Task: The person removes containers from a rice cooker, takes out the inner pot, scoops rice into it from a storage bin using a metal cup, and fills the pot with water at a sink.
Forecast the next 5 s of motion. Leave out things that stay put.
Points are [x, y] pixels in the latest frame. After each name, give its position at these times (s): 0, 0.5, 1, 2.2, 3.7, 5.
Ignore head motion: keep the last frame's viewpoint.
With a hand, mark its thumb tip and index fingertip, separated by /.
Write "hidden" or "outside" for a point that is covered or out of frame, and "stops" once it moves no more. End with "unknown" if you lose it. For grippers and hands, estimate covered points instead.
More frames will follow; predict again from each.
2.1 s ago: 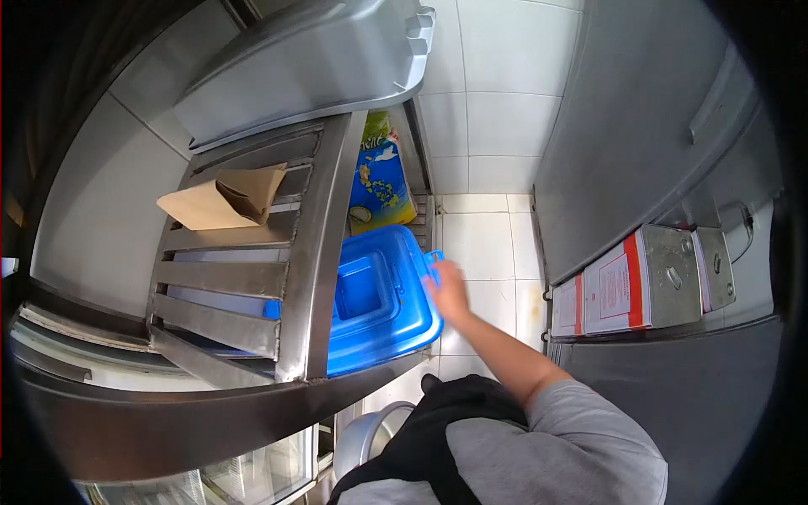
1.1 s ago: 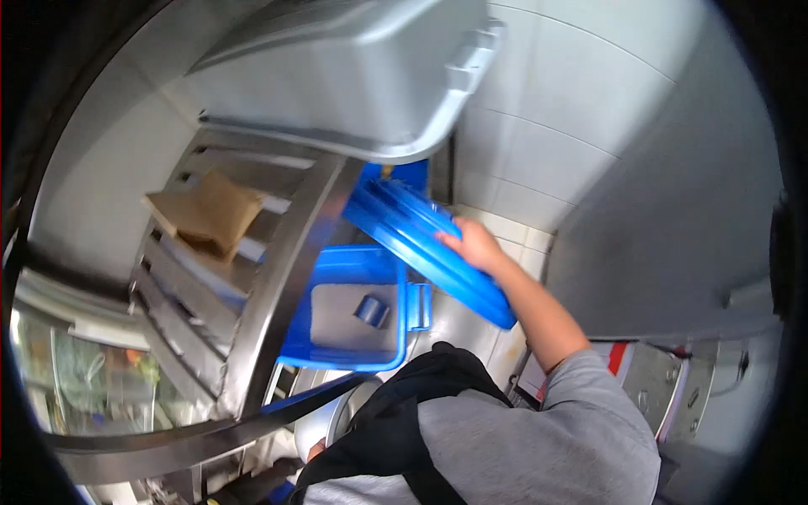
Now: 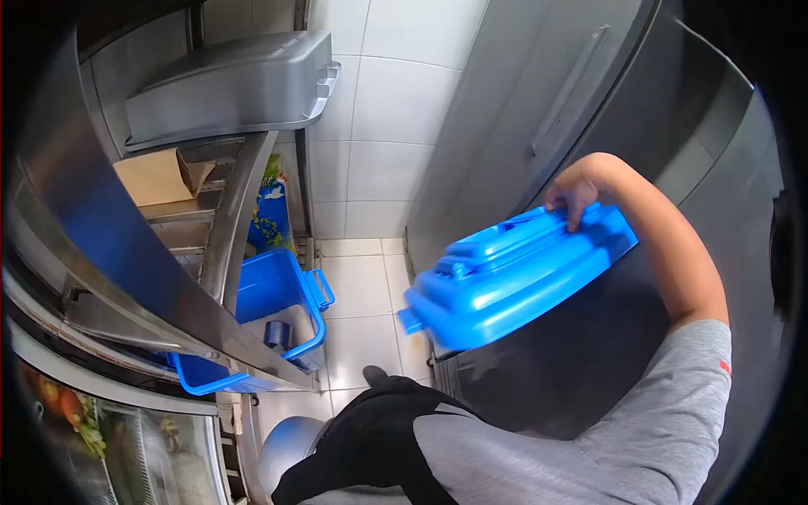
blue plastic bin lid: [520, 271] [541, 242] [522, 237] stops
metal rice cooker inner pot: [293, 454] [303, 473] [310, 438] [298, 472] [246, 498] [259, 492]
metal cup: [278, 335] [278, 335] [278, 335] [278, 335] [271, 340] [210, 320]
left hand: [300, 470]/[294, 465] [310, 486]/[303, 481] [329, 457]/[322, 450] [322, 503]/[316, 489] outside outside
right hand: [569, 234]/[545, 213] [583, 218]/[585, 219] [509, 184]/[500, 175] [358, 423]/[340, 414] [269, 352]/[262, 325] [213, 328]/[215, 320]

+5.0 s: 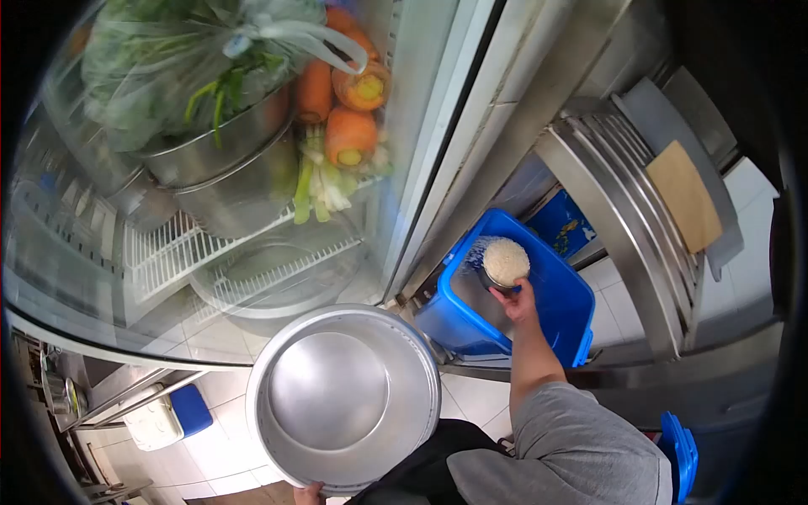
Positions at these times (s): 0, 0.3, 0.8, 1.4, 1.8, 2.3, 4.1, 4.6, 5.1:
metal rice cooker inner pot: [343, 398] [346, 398] [344, 396] [336, 409] [337, 413] [341, 401] hidden [358, 390] [359, 391]
metal cup: [505, 265] [526, 274] [429, 369] [497, 305] [499, 295] [501, 281] hidden [494, 273] [477, 335]
left hand: [321, 483]/[322, 478] [323, 481]/[313, 462] [323, 478]/[318, 463] [314, 486]/[312, 479] [315, 487]/[320, 491] [308, 477]/[312, 484] unknown
right hand: [515, 279]/[511, 271] [532, 293]/[540, 282] [434, 414]/[447, 404] [491, 292]/[505, 283] [452, 304]/[460, 297] [514, 293]/[511, 281] unknown

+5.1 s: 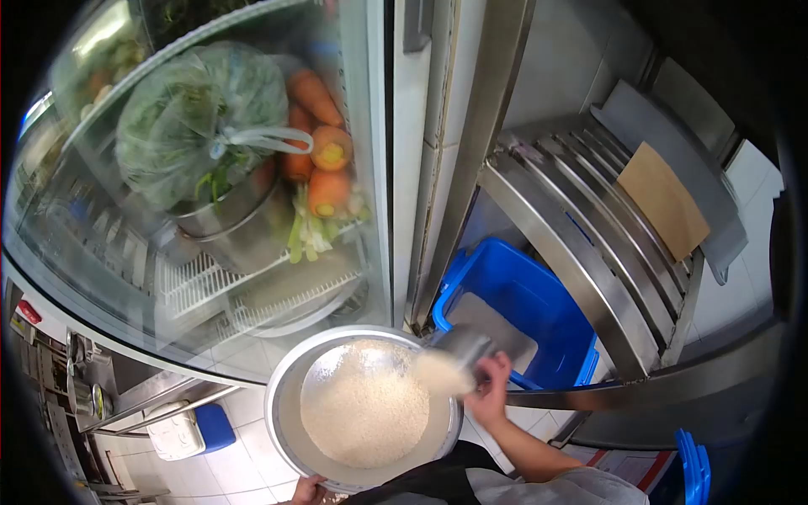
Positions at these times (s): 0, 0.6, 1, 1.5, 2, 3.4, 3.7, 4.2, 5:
metal rice cooker inner pot: [364, 410] [364, 411] [360, 426] [357, 427] hidden [365, 407] [360, 408] [369, 410] [372, 408]
metal cup: [460, 357] [492, 306] [498, 326] [469, 332] hidden [468, 330] [419, 374] [483, 316] [493, 306]
left hand: [322, 477]/[327, 474] [326, 480]/[324, 467] [315, 481]/[318, 480] [307, 486]/[310, 484] unknown
right hand: [464, 388]/[479, 362] [499, 302]/[507, 314] [491, 326]/[498, 317] [465, 330]/[467, 328] unknown

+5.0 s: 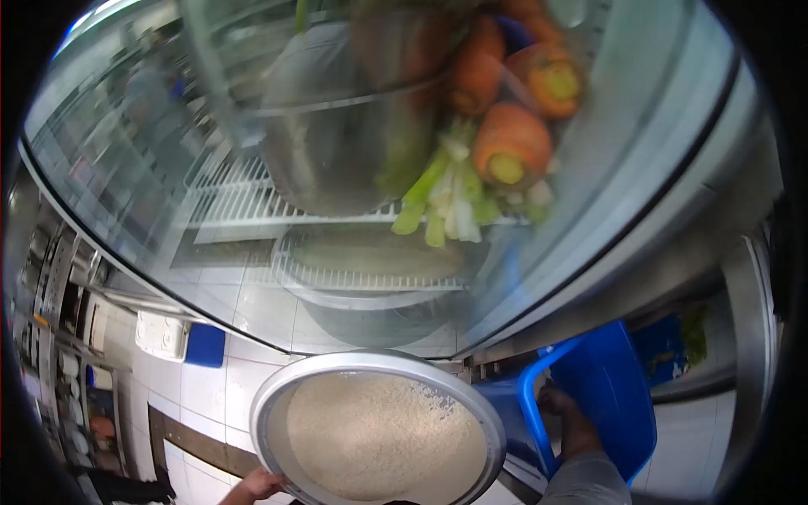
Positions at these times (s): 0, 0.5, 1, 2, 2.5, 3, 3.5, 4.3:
metal rice cooker inner pot: [377, 432] [376, 435] [372, 431] [361, 439] [365, 433] [368, 432] [371, 434] [384, 430]
metal cup: [573, 388] [590, 386] [488, 480] [545, 407] [536, 412] [542, 397] [549, 379] [602, 397]
right hand: [539, 393]/[537, 385] [586, 408]/[598, 397] outside [539, 407]/[555, 393] [529, 408]/[540, 398] [517, 390]/[519, 390] [562, 380]/[556, 375] [596, 423]/[616, 409]

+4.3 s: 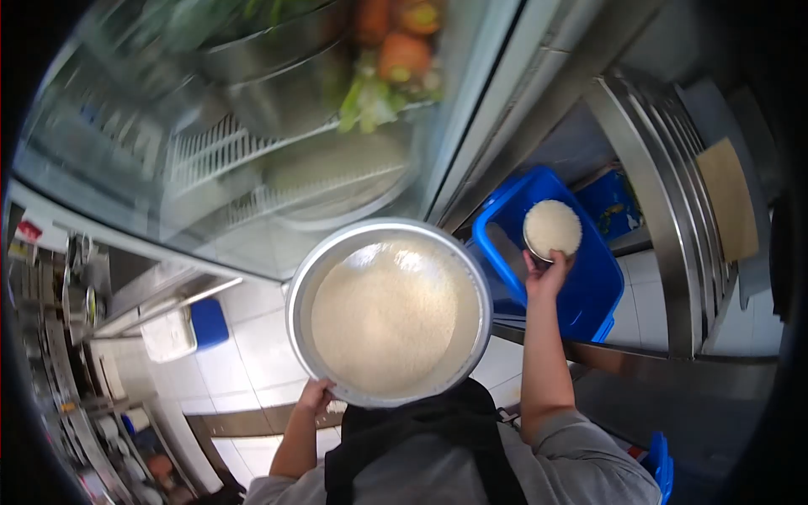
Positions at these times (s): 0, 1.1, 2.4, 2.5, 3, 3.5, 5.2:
metal rice cooker inner pot: [389, 312] [384, 314] [183, 423] [171, 425] [103, 365] [112, 325] hidden
left hand: [332, 384]/[334, 370] [333, 381]/[335, 365] [178, 471]/[184, 471] [159, 472]/[165, 472] [111, 424]/[112, 422] [103, 379]/[101, 367] unknown
right hand: [552, 252]/[568, 242] [464, 293]/[484, 271] [194, 362]/[204, 354] [184, 360]/[194, 355] [107, 292]/[107, 290] [135, 279]/[139, 267] unknown

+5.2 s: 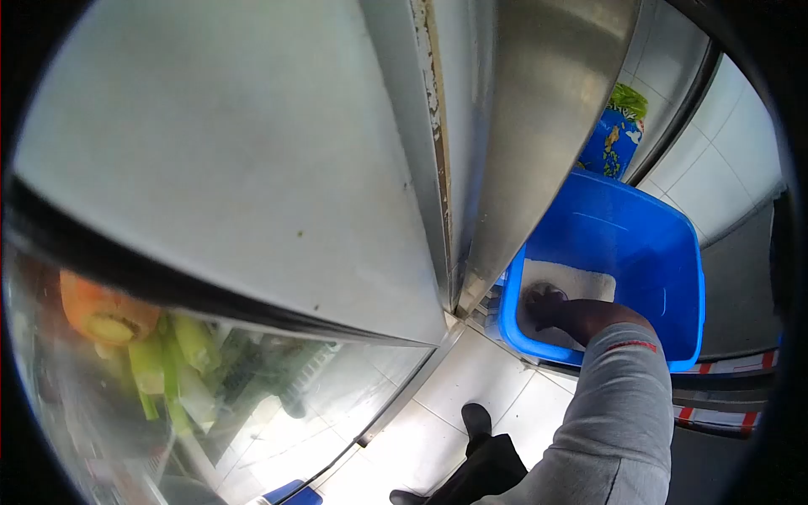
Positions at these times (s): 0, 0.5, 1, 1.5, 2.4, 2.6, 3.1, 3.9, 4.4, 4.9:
metal cup: hidden hidden [602, 280] hidden outside outside outside outside outside outside

